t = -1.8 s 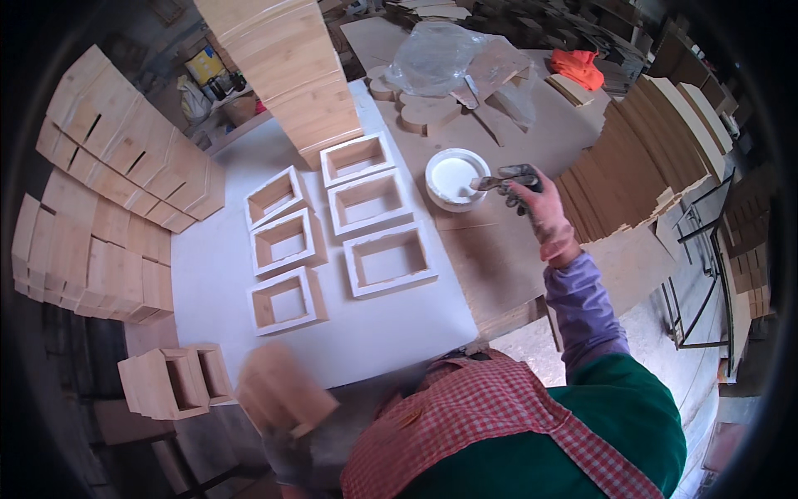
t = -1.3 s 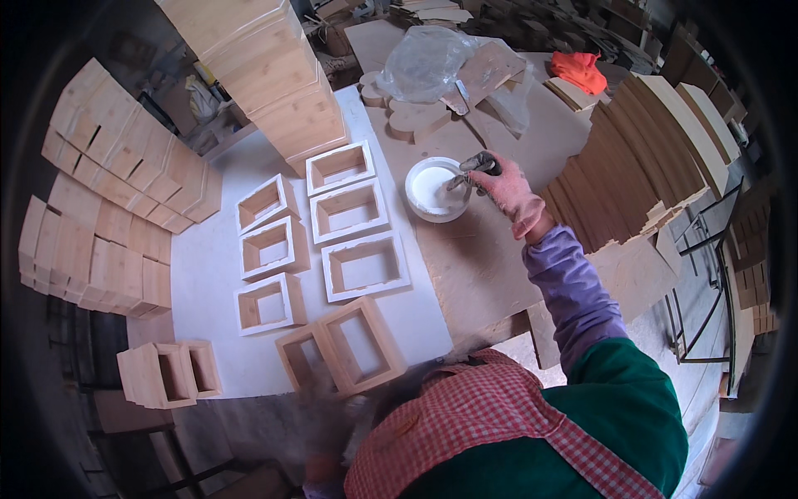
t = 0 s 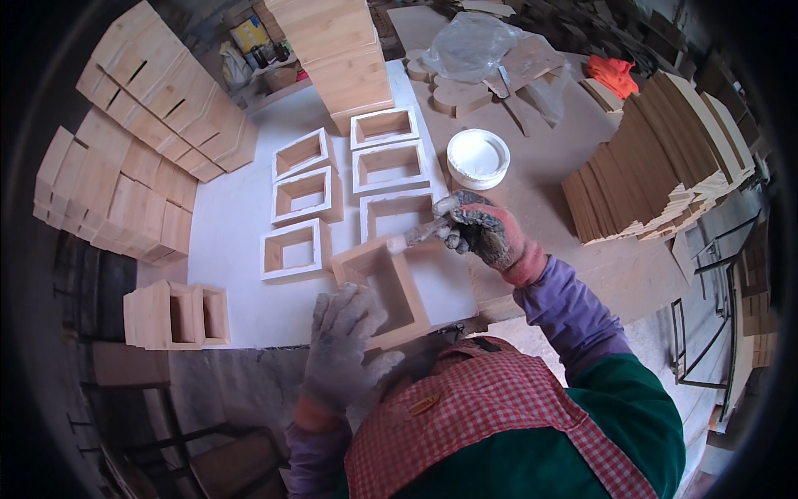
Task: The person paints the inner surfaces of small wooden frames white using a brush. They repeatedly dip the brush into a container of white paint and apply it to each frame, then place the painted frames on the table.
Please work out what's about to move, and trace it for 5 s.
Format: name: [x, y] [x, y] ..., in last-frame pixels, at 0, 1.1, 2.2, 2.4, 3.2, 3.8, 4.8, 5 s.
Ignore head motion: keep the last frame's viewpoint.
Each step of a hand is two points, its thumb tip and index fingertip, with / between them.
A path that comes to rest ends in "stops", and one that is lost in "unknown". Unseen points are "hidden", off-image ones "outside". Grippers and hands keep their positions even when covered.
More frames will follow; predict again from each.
paint brush: [424, 232] [438, 252] [439, 259] [430, 259] [447, 277] [432, 246] [502, 152] [498, 153]
left hand: [388, 347]/[376, 315] [387, 346]/[380, 329] [387, 340]/[394, 314] [387, 340]/[394, 315] [388, 342]/[394, 316] [390, 341]/[395, 314] [404, 354]/[397, 329] [400, 356]/[389, 330]
right hand: [461, 207]/[440, 207] [452, 264]/[443, 246] [483, 249]/[467, 241] [469, 247]/[454, 242] [458, 265]/[450, 259] [444, 229]/[433, 223] [504, 144]/[507, 145] [512, 138]/[510, 142]

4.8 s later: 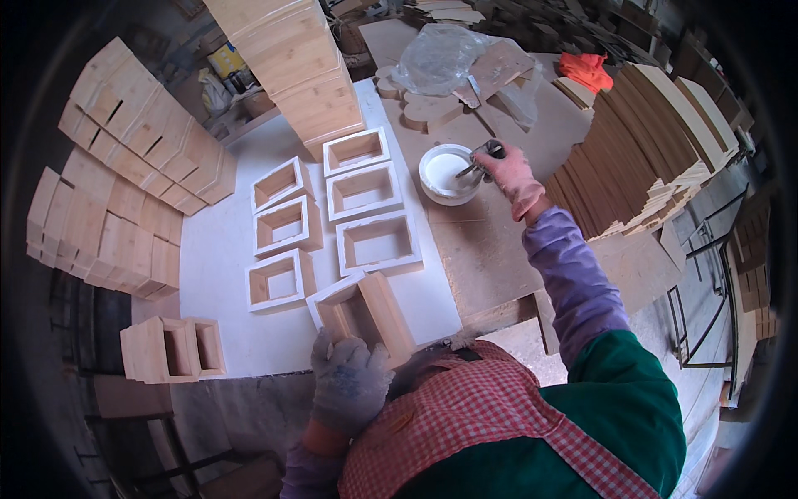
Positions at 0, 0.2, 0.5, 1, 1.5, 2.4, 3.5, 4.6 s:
paint brush: [475, 165] [471, 166] [465, 183] [394, 271] [386, 258] [434, 363] [426, 306] [408, 238]
left hand: [391, 376]/[381, 353] [386, 378]/[372, 355] [383, 376]/[373, 359] [382, 377]/[375, 356] [384, 377]/[377, 358] [326, 348]/[343, 334] [376, 370]/[372, 353] [372, 371]/[365, 355]
right hand: [476, 156]/[480, 156] [484, 149]/[482, 153] [479, 162]/[472, 169] [422, 251]/[408, 252] [407, 244]/[397, 237] [452, 357]/[442, 337] [452, 278]/[438, 275] [421, 219]/[418, 208]

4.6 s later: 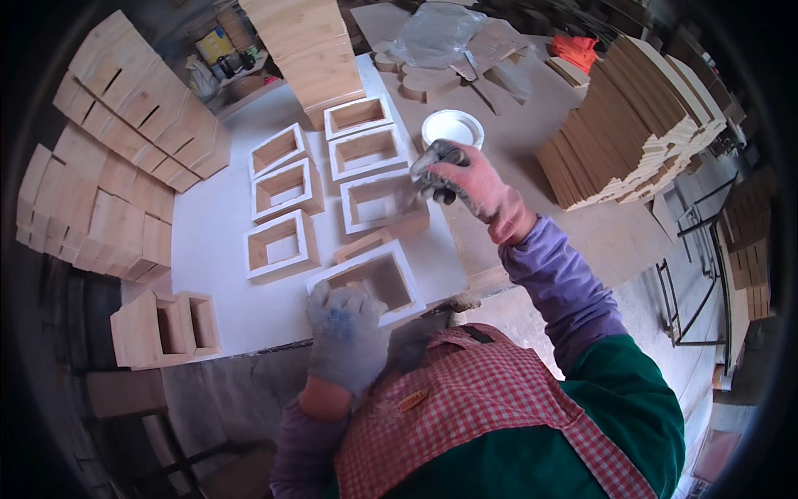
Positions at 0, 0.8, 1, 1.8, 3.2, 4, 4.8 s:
paint brush: [418, 190] [470, 133] [467, 128] [449, 197] [457, 293] [461, 249] [455, 243]
small wooden frame: [365, 288] [274, 315] stops
larger wooden frame: [362, 247] [362, 247] [395, 245] [406, 255] [409, 292] [420, 288] [427, 286]
left hand: [382, 331]/[375, 313] [343, 330]/[320, 310] [374, 314]/[337, 285] [386, 308]/[348, 272] [376, 294]/[350, 260] [413, 318]/[411, 299] [412, 317]/[410, 300]
right hand: [432, 169]/[427, 161] [472, 128]/[476, 124] [471, 125]/[475, 123] [478, 172]/[466, 171] [466, 297]/[461, 284] [492, 243]/[479, 238] [472, 243]/[466, 236]

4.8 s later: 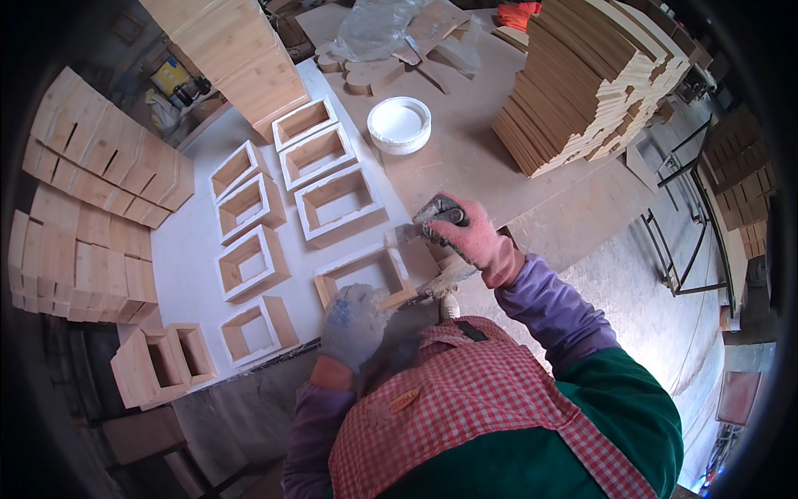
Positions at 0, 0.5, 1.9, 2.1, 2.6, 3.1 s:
paint brush: [414, 231] [439, 302] [419, 112] [417, 118] [384, 225] [382, 219]
left hand: [387, 312]/[382, 295] [388, 312]/[384, 295] [383, 330]/[375, 312] stops
right hand: [431, 228]/[425, 221] [455, 306]/[445, 294] [427, 97]/[430, 100] [427, 98]/[426, 104] [409, 196]/[397, 201] [395, 200]/[386, 203]

